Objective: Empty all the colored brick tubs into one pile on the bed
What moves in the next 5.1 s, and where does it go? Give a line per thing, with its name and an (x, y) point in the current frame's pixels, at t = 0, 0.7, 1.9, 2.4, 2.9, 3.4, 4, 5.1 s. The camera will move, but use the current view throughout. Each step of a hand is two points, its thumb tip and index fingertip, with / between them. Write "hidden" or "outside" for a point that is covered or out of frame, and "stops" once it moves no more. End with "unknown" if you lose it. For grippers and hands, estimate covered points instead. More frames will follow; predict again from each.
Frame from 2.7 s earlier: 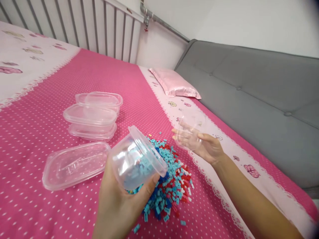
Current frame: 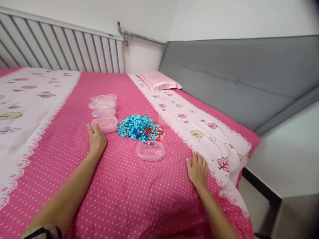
left hand: (105, 132)/(96, 123) (106, 136)/(90, 128) (116, 149)/(111, 142) (116, 149)/(113, 143) (147, 156)/(147, 153) (151, 137)/(146, 132) (131, 124)/(137, 131) (140, 132)/(145, 152)
right hand: (189, 159)/(194, 152) (189, 159)/(194, 152) (189, 160)/(194, 153) (188, 159)/(194, 153) (189, 160)/(193, 153) (191, 161)/(193, 154) (168, 125)/(165, 123) (156, 131)/(150, 150)

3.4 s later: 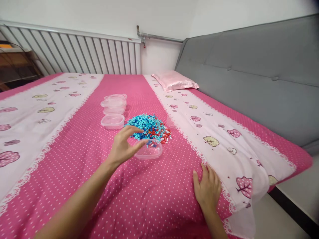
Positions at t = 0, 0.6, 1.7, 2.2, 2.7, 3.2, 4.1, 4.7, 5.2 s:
left hand: (147, 140)/(143, 134) (125, 124)/(134, 132) (132, 134)/(139, 156) (133, 133)/(139, 156) (132, 133)/(138, 156) (132, 133)/(138, 156) (128, 133)/(132, 151) (130, 133)/(132, 151) (131, 132)/(133, 152)
right hand: (196, 173)/(202, 165) (167, 129)/(166, 126) (151, 134)/(146, 155) (151, 134)/(147, 155) (151, 134)/(147, 155) (151, 133)/(146, 155) (149, 133)/(152, 151) stops

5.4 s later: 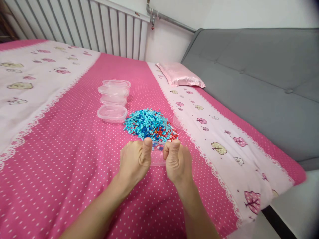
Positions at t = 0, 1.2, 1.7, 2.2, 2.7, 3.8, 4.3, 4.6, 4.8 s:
clear plastic tub: (158, 155) (149, 156) (144, 156) (144, 156) (144, 156) (153, 146) (150, 152) stops
left hand: (150, 139)/(144, 161) (148, 103)/(139, 116) (145, 118)/(141, 121) (148, 120)/(146, 119) (149, 121)/(147, 120) (145, 135)/(143, 139) (144, 141)/(141, 144) stops
right hand: (175, 142)/(168, 162) (162, 145)/(162, 140) (164, 111)/(164, 113) (170, 117)/(167, 113) (160, 122)/(157, 118) (165, 116)/(163, 115) (163, 118)/(161, 115) (162, 117)/(160, 114) (159, 126)/(153, 123)

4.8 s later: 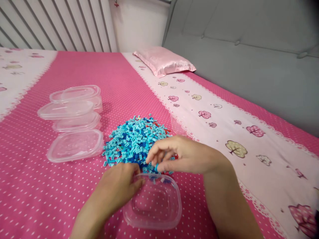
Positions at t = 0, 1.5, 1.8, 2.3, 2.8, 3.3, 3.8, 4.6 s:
right hand: (159, 169)/(148, 165) (183, 140)/(179, 137) (181, 132)/(174, 130) (174, 138)/(166, 137) (171, 134)/(167, 134) (178, 118)/(177, 115) (167, 133)/(172, 139) (170, 127)/(175, 128)

